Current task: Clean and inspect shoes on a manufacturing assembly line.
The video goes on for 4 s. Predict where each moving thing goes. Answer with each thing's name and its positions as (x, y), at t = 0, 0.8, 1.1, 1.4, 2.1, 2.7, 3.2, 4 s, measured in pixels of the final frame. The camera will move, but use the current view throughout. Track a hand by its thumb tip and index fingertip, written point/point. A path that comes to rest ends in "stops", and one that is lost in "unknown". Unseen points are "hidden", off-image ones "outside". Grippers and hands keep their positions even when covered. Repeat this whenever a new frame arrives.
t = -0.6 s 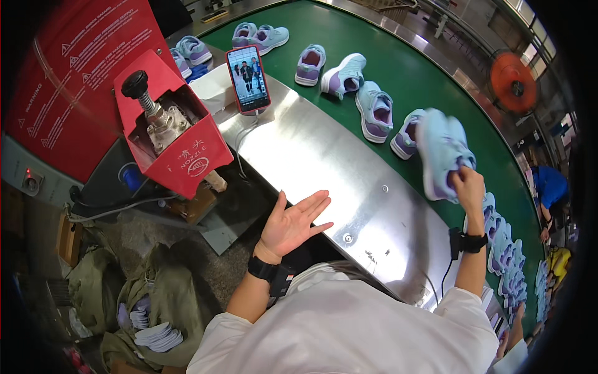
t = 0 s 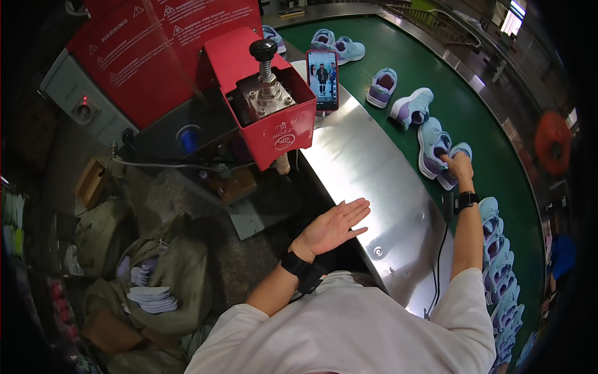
pair of light blue and purple sneakers: (442, 154) (322, 223) (295, 208) (293, 197) (274, 239) (266, 225) (391, 184) (478, 210)
pair of light blue and purple sneakers: (398, 98) (398, 98) (398, 98) (398, 98) (398, 98) (398, 98) (398, 98) (428, 125)
left hand: (341, 201)/(365, 202) (331, 214)/(329, 203) (291, 196)/(299, 193) (274, 192)/(293, 188) (256, 229)/(274, 220) (268, 197)/(284, 188) (316, 188)/(357, 202) (336, 203)/(358, 199)
right hand: (440, 156)/(452, 159) (368, 201)/(364, 187) (341, 212)/(338, 190) (342, 194)/(339, 173) (310, 226)/(305, 203) (307, 222)/(302, 202) (425, 199)/(425, 193) (444, 132)/(448, 136)

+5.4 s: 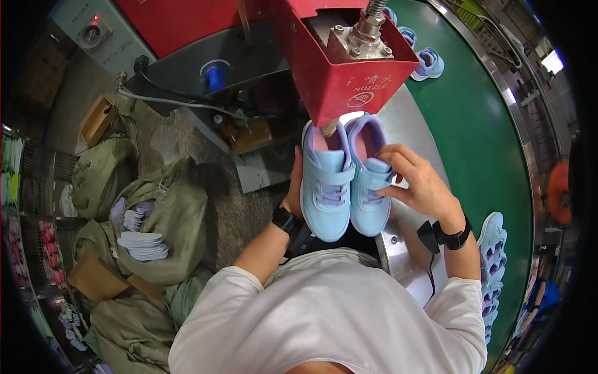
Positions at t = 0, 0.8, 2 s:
pair of light blue and purple sneakers: (348, 178) (332, 185) (350, 215)
left hand: (295, 146)/(340, 143) (277, 155)/(323, 152) (321, 159)/(356, 169)
right hand: (381, 194)/(381, 162) (363, 197)/(362, 164) (388, 190)/(374, 182)

